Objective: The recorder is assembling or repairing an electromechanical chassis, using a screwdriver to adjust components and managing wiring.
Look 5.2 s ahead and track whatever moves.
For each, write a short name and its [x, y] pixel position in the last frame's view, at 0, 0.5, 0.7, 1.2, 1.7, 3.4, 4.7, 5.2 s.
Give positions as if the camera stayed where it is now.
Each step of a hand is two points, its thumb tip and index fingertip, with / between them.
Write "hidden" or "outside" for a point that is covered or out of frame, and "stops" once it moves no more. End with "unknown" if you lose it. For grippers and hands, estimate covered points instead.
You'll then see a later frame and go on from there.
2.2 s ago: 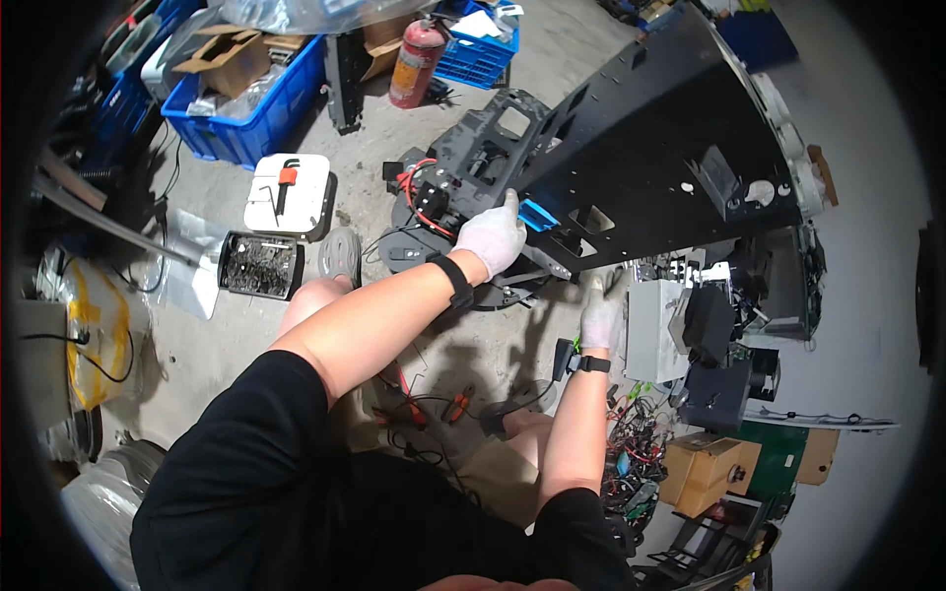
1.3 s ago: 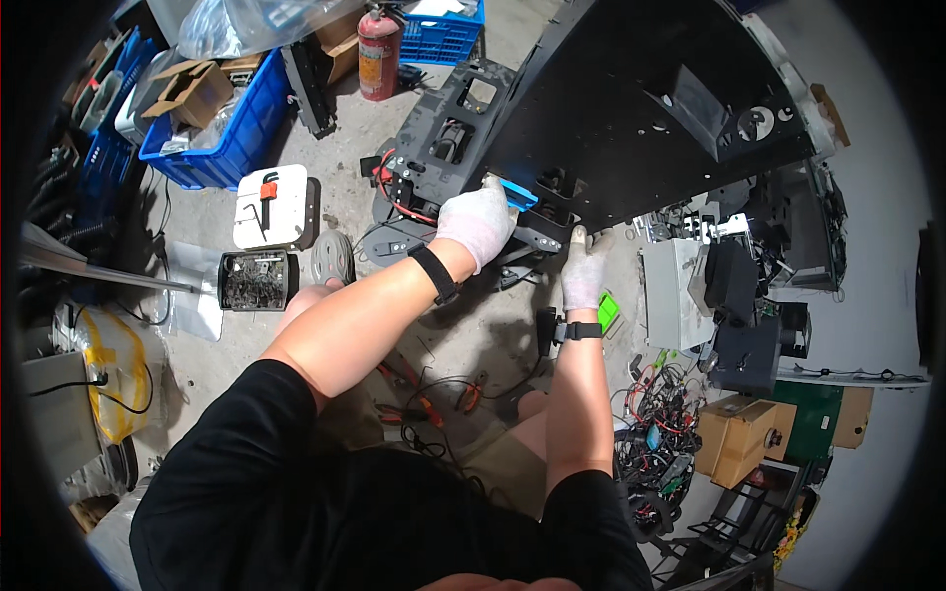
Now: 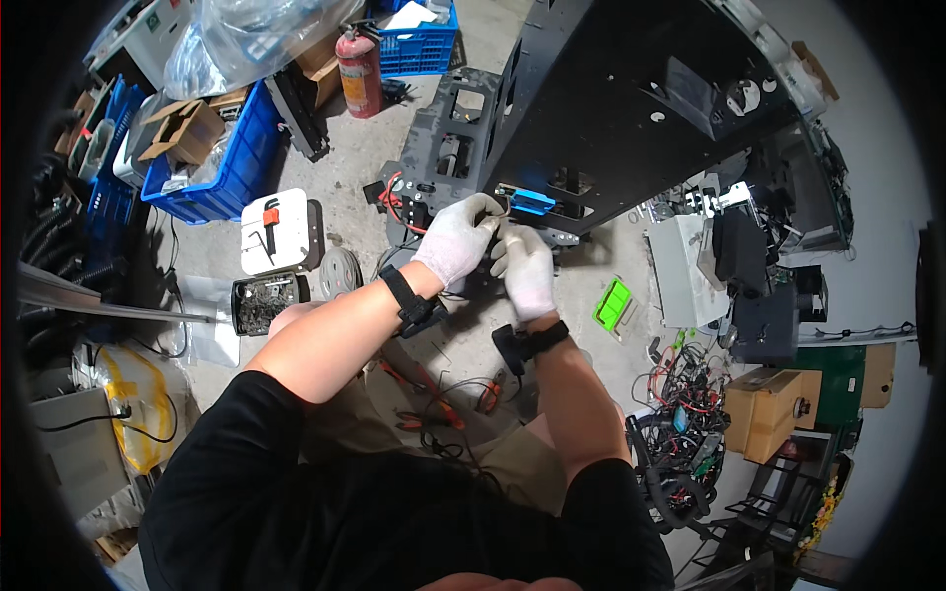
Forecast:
hex key set in blue holder: [532, 201] [532, 203] [532, 203] [532, 203] [532, 202] [530, 202] [493, 202] [520, 206]
left hand: [495, 221]/[499, 217] [474, 211]/[478, 200] [474, 210]/[479, 198] [464, 172]/[459, 167] [490, 202]/[493, 182] [497, 192]/[496, 201] [455, 190]/[446, 187] [504, 200]/[499, 207]
right hand: [507, 233]/[497, 235] [503, 209]/[489, 210] [504, 207]/[493, 208] [499, 208]/[490, 207] [507, 199]/[489, 192] [513, 246]/[497, 259] [491, 230]/[487, 208] [508, 235]/[514, 224]

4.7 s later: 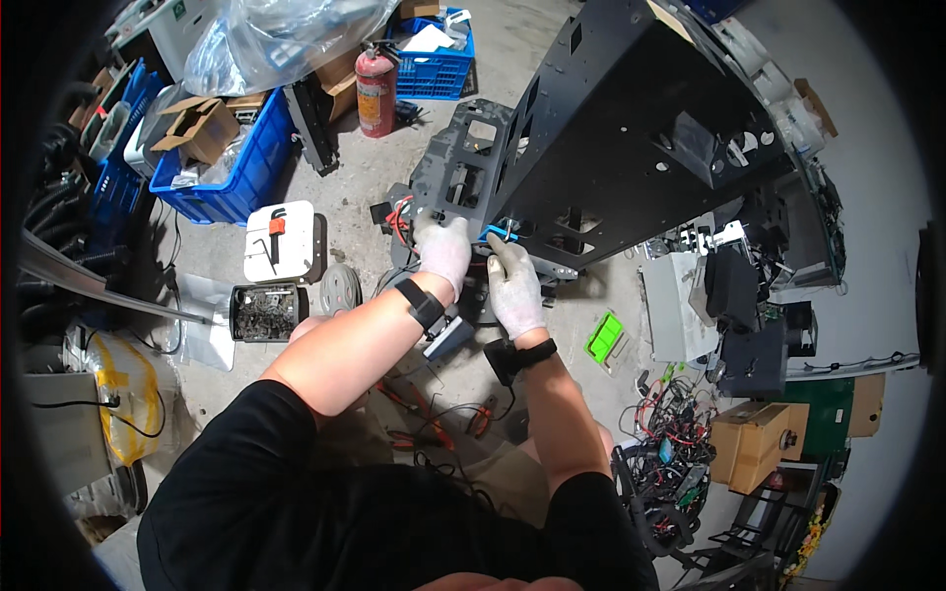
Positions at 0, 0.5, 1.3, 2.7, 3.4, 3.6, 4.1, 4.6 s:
hex key set in blue holder: [500, 233] [524, 239] [498, 228] [508, 225] hidden hidden hidden [518, 240]
long copper-colored hex key: hidden hidden [556, 241] [497, 271] [509, 267] [510, 266] [549, 269] [557, 259]
left hand: [464, 219]/[455, 215] [510, 231]/[504, 238] [506, 236]/[519, 244] [512, 237]/[515, 244] [513, 222]/[515, 231] [508, 222]/[516, 229] [514, 225]/[517, 239] [507, 230]/[493, 228]
right hand: [496, 260]/[493, 239] [511, 265]/[517, 255] [518, 241]/[514, 247] [495, 286]/[506, 286] [503, 288]/[511, 290] [508, 295]/[518, 299] [565, 303]/[566, 306] [569, 295]/[567, 300]

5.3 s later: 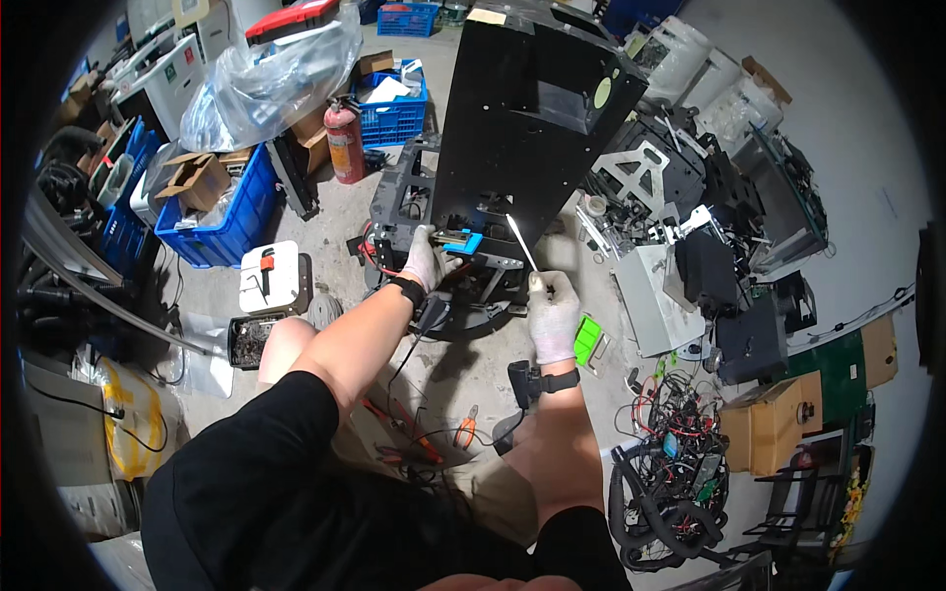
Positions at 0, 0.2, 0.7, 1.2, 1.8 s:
hex key set in blue holder: [464, 242] [461, 254] [448, 300] [455, 292] [416, 323]
long copper-colored hex key: [523, 245] [537, 246] hidden hidden [394, 305]
left hand: [436, 227]/[455, 229] [447, 234]/[456, 242] [401, 267]/[430, 276] [233, 285]/[250, 272] [402, 324]/[394, 297]
right hand: [533, 277]/[533, 285] [543, 277]/[538, 277] [461, 287]/[443, 285] [464, 273]/[453, 271] [411, 336]/[409, 317]

